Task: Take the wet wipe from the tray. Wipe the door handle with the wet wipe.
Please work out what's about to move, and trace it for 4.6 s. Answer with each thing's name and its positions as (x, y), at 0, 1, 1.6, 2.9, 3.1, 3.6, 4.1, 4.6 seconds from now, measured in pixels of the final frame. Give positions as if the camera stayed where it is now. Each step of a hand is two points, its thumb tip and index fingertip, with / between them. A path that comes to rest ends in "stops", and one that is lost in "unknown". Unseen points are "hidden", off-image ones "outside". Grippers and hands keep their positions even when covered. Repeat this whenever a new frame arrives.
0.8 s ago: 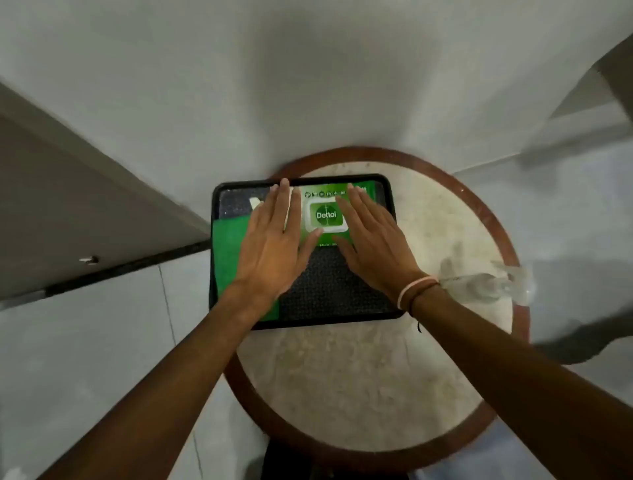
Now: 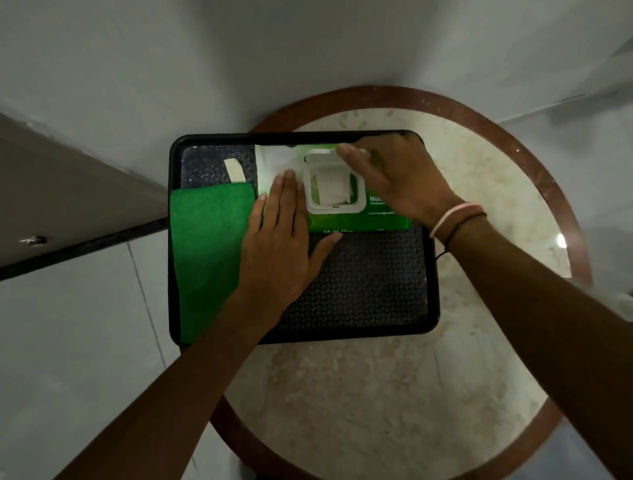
white wet wipe: (333, 186) (229, 156) hidden hidden hidden hidden hidden hidden
flip lid of green Dettol wipes pack: (333, 156) (325, 166) (325, 166) hidden hidden hidden hidden hidden
left hand: (335, 227)/(290, 181) (169, 182)/(183, 157) unknown
right hand: (341, 147)/(359, 179) (300, 104)/(309, 124) unknown

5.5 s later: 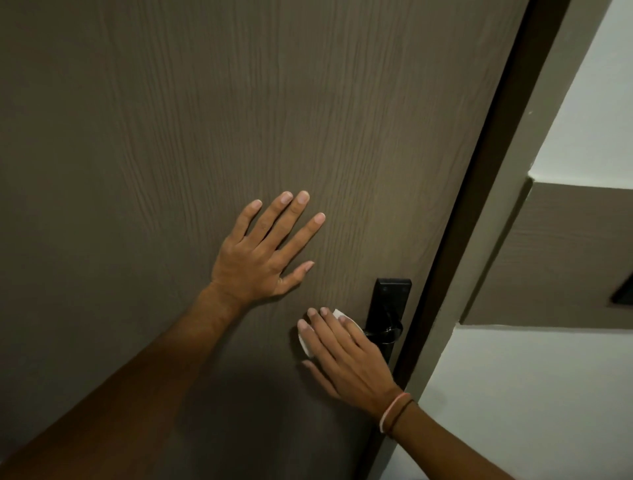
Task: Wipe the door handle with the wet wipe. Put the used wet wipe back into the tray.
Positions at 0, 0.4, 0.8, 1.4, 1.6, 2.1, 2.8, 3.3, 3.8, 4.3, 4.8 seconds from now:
white wet wipe: (329, 332) (378, 331) (385, 327) (371, 334) (346, 331) (393, 323) (367, 329) (373, 335) (376, 355) outside outside
left hand: (309, 254)/(311, 209) (309, 253)/(310, 208) (309, 255)/(312, 210) (309, 252)/(311, 208) (309, 253)/(311, 208) (309, 254)/(313, 209) (304, 255)/(307, 210) (308, 254)/(311, 208) (311, 257)/(315, 211) (494, 427)/(462, 387) outside
right hand: (309, 358)/(312, 315) (356, 358)/(374, 312) (339, 350)/(370, 314) (290, 348)/(321, 326) (276, 360)/(306, 309) (351, 360)/(383, 313) (326, 361)/(348, 317) (318, 355)/(321, 317) (369, 395)/(341, 357) (535, 473)/(526, 441) outside

